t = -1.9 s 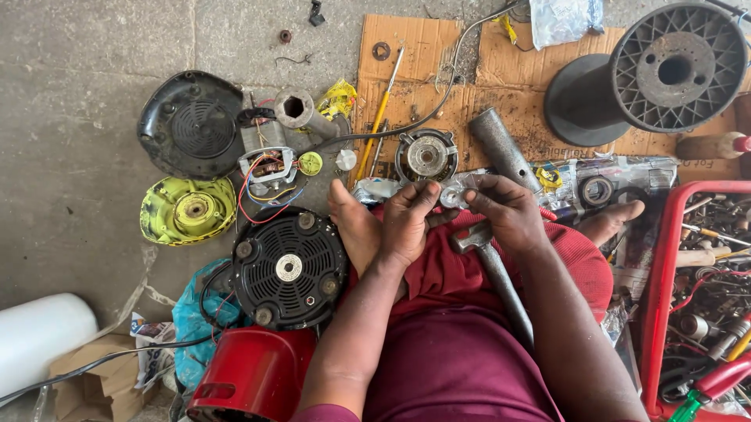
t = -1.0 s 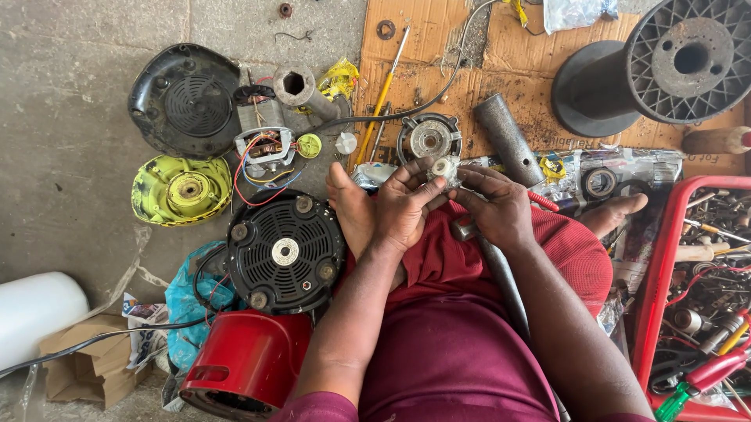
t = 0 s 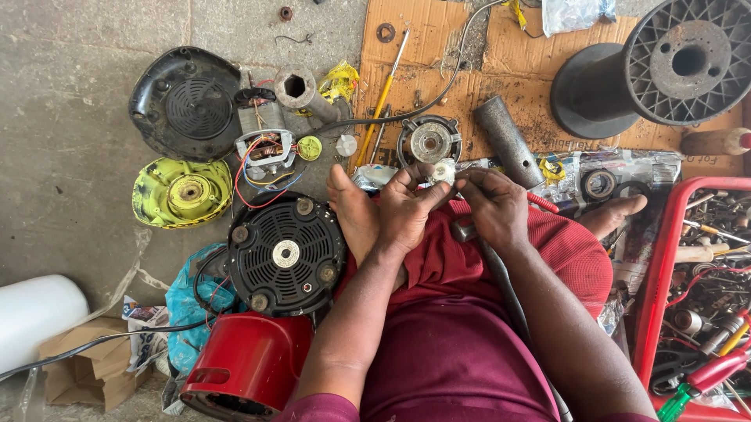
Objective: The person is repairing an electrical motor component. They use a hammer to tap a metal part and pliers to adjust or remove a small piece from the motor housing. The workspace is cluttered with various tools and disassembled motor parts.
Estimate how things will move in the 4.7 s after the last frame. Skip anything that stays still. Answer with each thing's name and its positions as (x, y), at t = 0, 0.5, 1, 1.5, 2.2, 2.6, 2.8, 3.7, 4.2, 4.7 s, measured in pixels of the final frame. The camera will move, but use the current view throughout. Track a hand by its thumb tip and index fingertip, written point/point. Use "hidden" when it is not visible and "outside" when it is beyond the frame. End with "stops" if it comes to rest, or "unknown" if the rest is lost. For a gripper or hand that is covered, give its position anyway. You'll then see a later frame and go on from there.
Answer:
small clear plastic packet of parts: (446, 173) (444, 173) (447, 177) (460, 182) (462, 186) (411, 162) (386, 125) (367, 94) (397, 88) (466, 95)
small white washer: (444, 172) (442, 172) (446, 176) (453, 182) (447, 188) (403, 163) (378, 132) (362, 100) (390, 92) (451, 101)
short steel pipe with side hole: (508, 142) (508, 142) (508, 142) (508, 142) (508, 142) (508, 142) (508, 142) (565, 109) (557, 116) (554, 131)
left hand: (443, 186)/(435, 171) (441, 186)/(434, 169) (448, 187)/(439, 173) (453, 197)/(448, 174) (445, 187)/(445, 176) (397, 164)/(392, 153) (371, 136)/(365, 127) (356, 99)/(345, 93) (380, 95)/(372, 85) (450, 113)/(445, 92)
right hand: (462, 183)/(461, 177) (454, 188)/(458, 174) (464, 178)/(464, 176) (489, 164)/(484, 167) (487, 163)/(485, 171) (540, 161)/(534, 165) (524, 164)/(541, 160) (541, 145)/(565, 142) (535, 148)/(558, 145) (552, 140)/(572, 139)

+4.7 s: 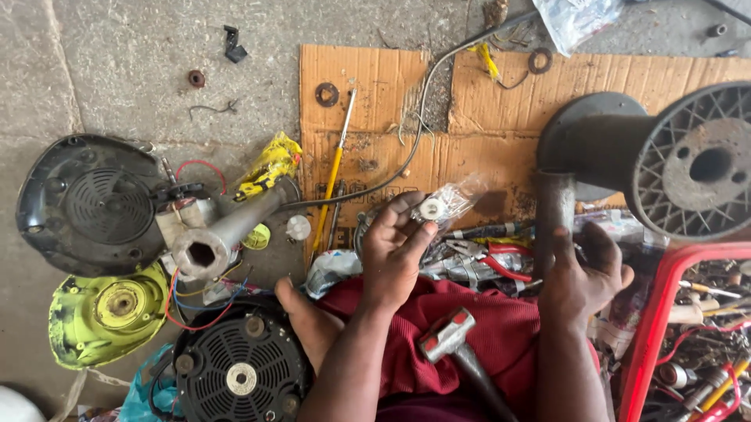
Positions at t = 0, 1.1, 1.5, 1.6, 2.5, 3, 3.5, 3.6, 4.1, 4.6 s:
small clear plastic packet of parts: (449, 202) (468, 232) (486, 231) (482, 229) (475, 171) (468, 169) (470, 172) (471, 172) (484, 173) (484, 173)
small white washer: (432, 209) hidden hidden hidden (461, 167) (452, 162) (453, 166) (454, 166) (466, 168) (479, 171)
left hand: (431, 226)/(424, 197) (472, 250)/(463, 225) (486, 235)/(486, 228) (470, 219)/(469, 215) (439, 161)/(442, 159) (430, 161)/(434, 155) (428, 169)/(432, 161) (432, 170)/(434, 161) (428, 158)/(407, 132) (342, 234)/(334, 229)
right hand: (551, 230)/(574, 221) (483, 240)/(469, 235) (496, 236)/(491, 232) (504, 235)/(503, 233) (501, 175)/(508, 176) (504, 173)/(509, 175) (508, 175)/(512, 177) (509, 175)/(513, 175) (533, 189)/(546, 181) (501, 197)/(511, 178)

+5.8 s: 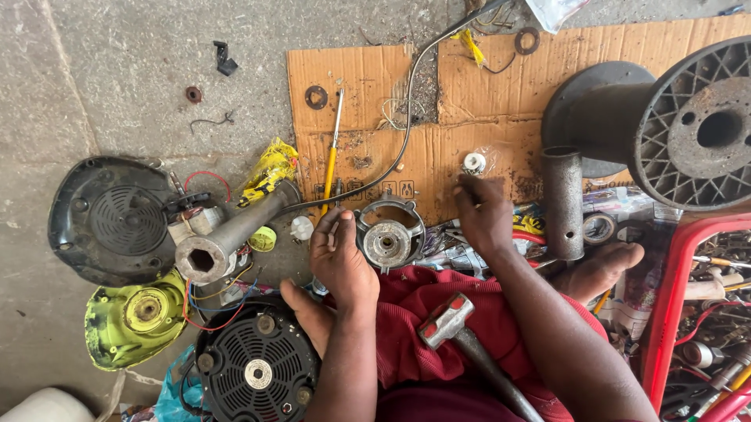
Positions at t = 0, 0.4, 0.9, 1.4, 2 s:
small white washer: (474, 162) (473, 162) (475, 166) (379, 213) (349, 216)
left hand: (347, 217)/(338, 212) (348, 218)/(342, 213) (337, 220)/(330, 213) (388, 227)/(375, 207) (363, 224)/(351, 207)
right hand: (462, 191)/(462, 179) (476, 174)/(488, 161) (484, 168)/(492, 163) (413, 213)/(410, 201) (418, 180)/(427, 164)

